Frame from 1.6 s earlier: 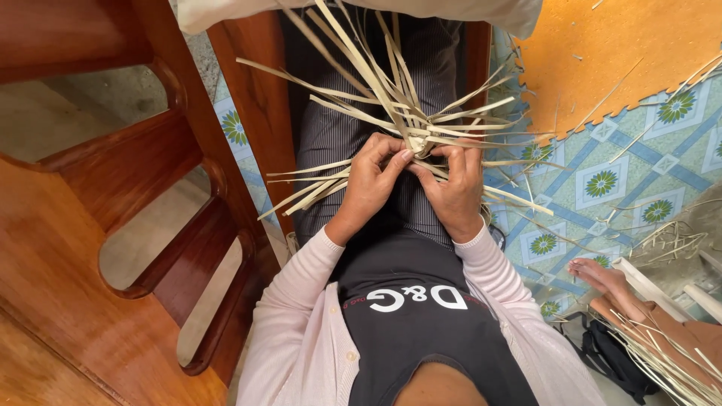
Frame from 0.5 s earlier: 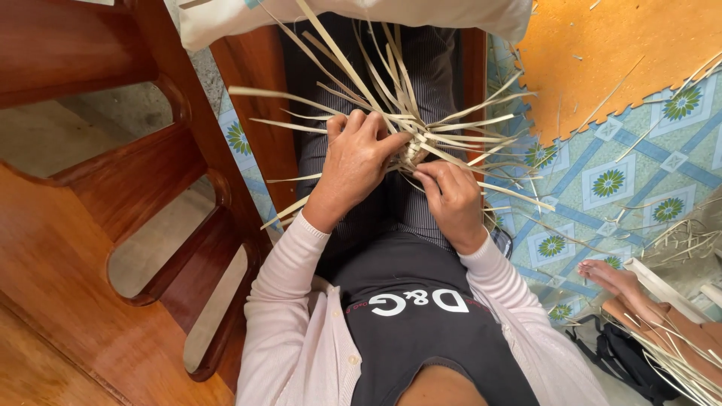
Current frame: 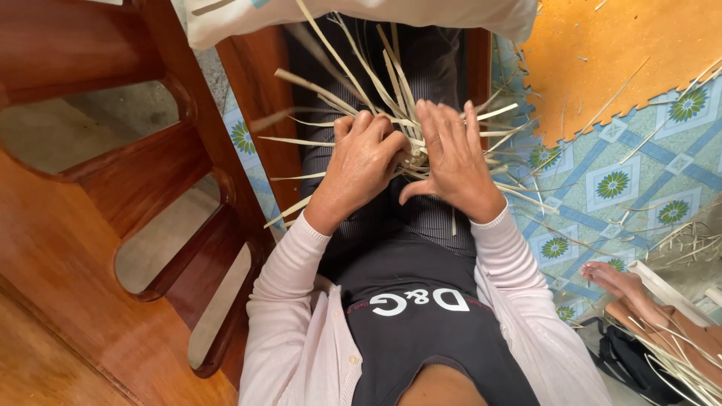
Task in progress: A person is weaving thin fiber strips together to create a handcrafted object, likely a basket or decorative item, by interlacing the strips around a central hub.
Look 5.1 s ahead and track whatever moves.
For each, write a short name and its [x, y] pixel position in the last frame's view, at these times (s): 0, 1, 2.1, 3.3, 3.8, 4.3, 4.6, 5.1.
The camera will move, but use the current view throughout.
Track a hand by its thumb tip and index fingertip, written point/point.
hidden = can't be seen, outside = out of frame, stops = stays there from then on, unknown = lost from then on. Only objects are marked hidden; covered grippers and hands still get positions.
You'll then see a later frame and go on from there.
small woven straw piece with loose strips: [414, 156] [394, 159] [403, 160] stops
left hand: [407, 151]/[399, 151] [376, 165]/[375, 162] [382, 169]/[376, 174] [379, 185]/[368, 186] [369, 152]/[363, 140] [414, 196]/[413, 197] [403, 187]/[407, 181] [387, 162]/[384, 151]
right hand: [393, 201]/[416, 102] [395, 188]/[416, 136] [397, 176]/[425, 125] [392, 173]/[427, 126] [388, 173]/[424, 125] [420, 151]/[423, 123] [422, 176]/[415, 129] [395, 171]/[415, 124]

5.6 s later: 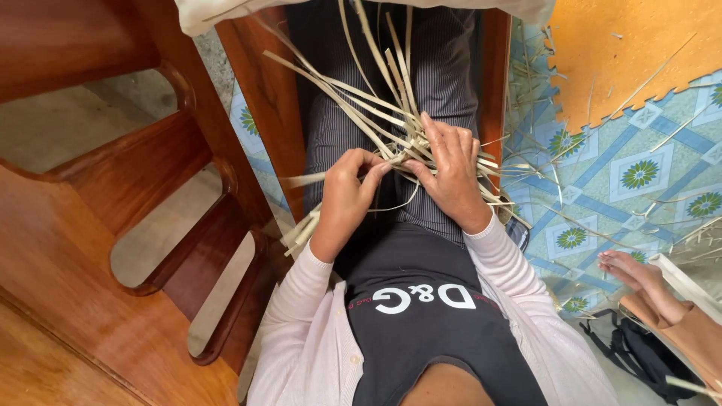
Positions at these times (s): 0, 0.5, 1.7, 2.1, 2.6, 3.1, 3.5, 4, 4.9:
small woven straw piece with loose strips: [408, 151] [410, 147] [412, 144] [420, 146] [425, 147] [432, 150] stops
left hand: [388, 164]/[381, 165] [401, 157]/[393, 138] [406, 148]/[399, 152] [417, 149]/[422, 149] [425, 150]/[425, 153] [429, 154]/[427, 158] [427, 153]/[426, 160] [424, 162]/[428, 162] [439, 157]/[436, 154]
right hand: [403, 163]/[423, 113] [404, 159]/[422, 111] [494, 185]/[512, 132] [494, 298]/[502, 297] [430, 158]/[430, 161] [430, 172]/[426, 174] [429, 141]/[432, 138] [557, 111]/[574, 87] [440, 153]/[448, 151]

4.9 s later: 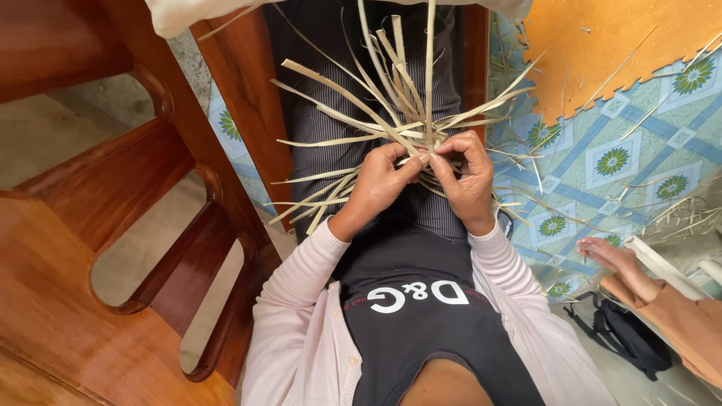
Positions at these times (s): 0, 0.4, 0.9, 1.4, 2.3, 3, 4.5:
left hand: [430, 156]/[427, 154] [415, 159]/[419, 152] [417, 166]/[419, 159] [422, 164]/[429, 156] [418, 164]/[425, 160] [415, 159]/[425, 152] [421, 160]/[423, 150]
right hand: [432, 152]/[439, 150] [434, 148]/[438, 146] [427, 152]/[419, 144] [427, 144]/[434, 146] [417, 156]/[426, 149] [419, 173]/[423, 174] [416, 149]/[421, 135]

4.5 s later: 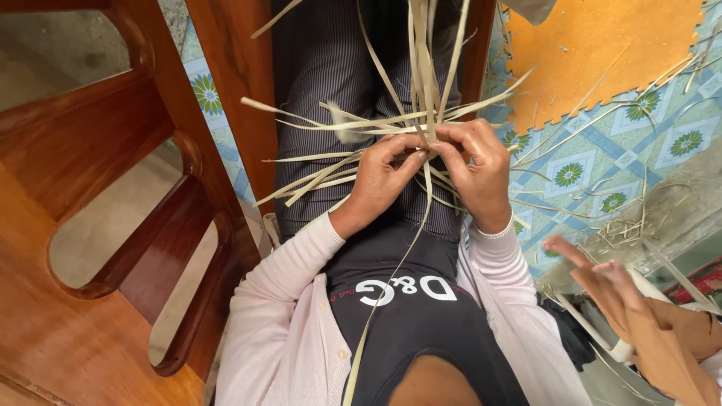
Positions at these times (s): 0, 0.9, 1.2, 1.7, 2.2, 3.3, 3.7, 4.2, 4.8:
left hand: [429, 152]/[432, 142] [432, 150]/[430, 148] [429, 146]/[426, 142] [418, 162]/[411, 147] [418, 154]/[416, 150] [416, 169]/[414, 148] [433, 149]/[429, 148] [432, 149]/[422, 157] [429, 138]/[424, 160]
right hand: [428, 140]/[435, 126] [416, 209]/[416, 197] [464, 164]/[456, 166] [430, 158]/[429, 160] [465, 162]/[464, 160] [421, 162]/[427, 161] [430, 163]/[446, 148] [441, 153]/[444, 151] [419, 164]/[447, 158]

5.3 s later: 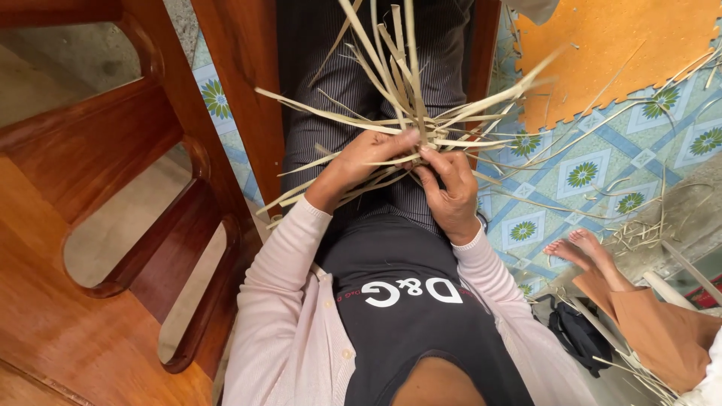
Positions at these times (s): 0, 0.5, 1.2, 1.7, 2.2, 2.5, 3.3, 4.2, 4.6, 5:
small woven straw piece with loose strips: [424, 141] [419, 144] [421, 142] [428, 139] [421, 140] [417, 139] [407, 142] [404, 140] [413, 144] [417, 145]
left hand: [421, 134]/[416, 167] [405, 158]/[410, 152] [425, 158]/[418, 160] [429, 154]/[418, 163] [409, 143]/[415, 149] [398, 146]/[405, 147] [377, 150]/[384, 151] [370, 146]/[379, 145] [400, 153]/[404, 163] [417, 154]/[424, 150]
right hand: [418, 165]/[425, 146] [419, 164]/[409, 156] [424, 143]/[429, 133] [432, 133]/[439, 135] [425, 162]/[427, 157] [421, 166]/[418, 163] [399, 200]/[397, 190] [452, 207]/[438, 209] [483, 184]/[468, 182] [428, 160]/[433, 151]

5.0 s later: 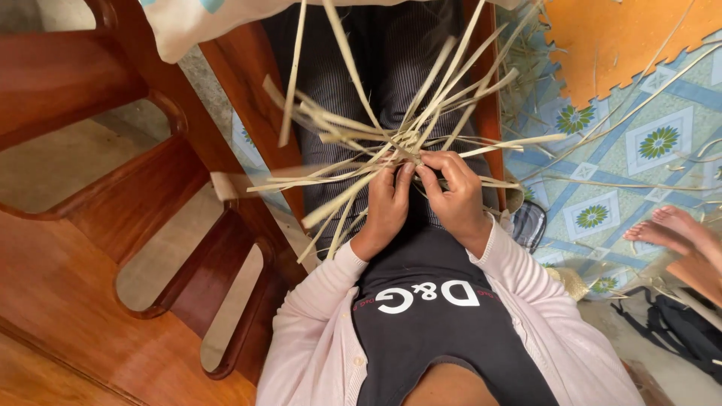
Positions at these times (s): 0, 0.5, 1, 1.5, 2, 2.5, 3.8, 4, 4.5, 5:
left hand: [408, 161]/[417, 156] [410, 160]/[416, 171] [410, 148]/[414, 152] [411, 156]/[415, 158] [402, 168]/[404, 162] [406, 164]/[407, 161] [406, 156]/[407, 152] [409, 158]/[408, 151] [407, 161]/[405, 153] [398, 157]/[399, 152]
right hand: [419, 165]/[422, 156] [403, 156]/[408, 143] [416, 181]/[419, 177] [417, 172]/[412, 163] [398, 174]/[397, 157] [408, 155]/[417, 155] [408, 172]/[407, 174] [409, 168]/[414, 156] [408, 190]/[415, 193] [392, 180]/[394, 153]

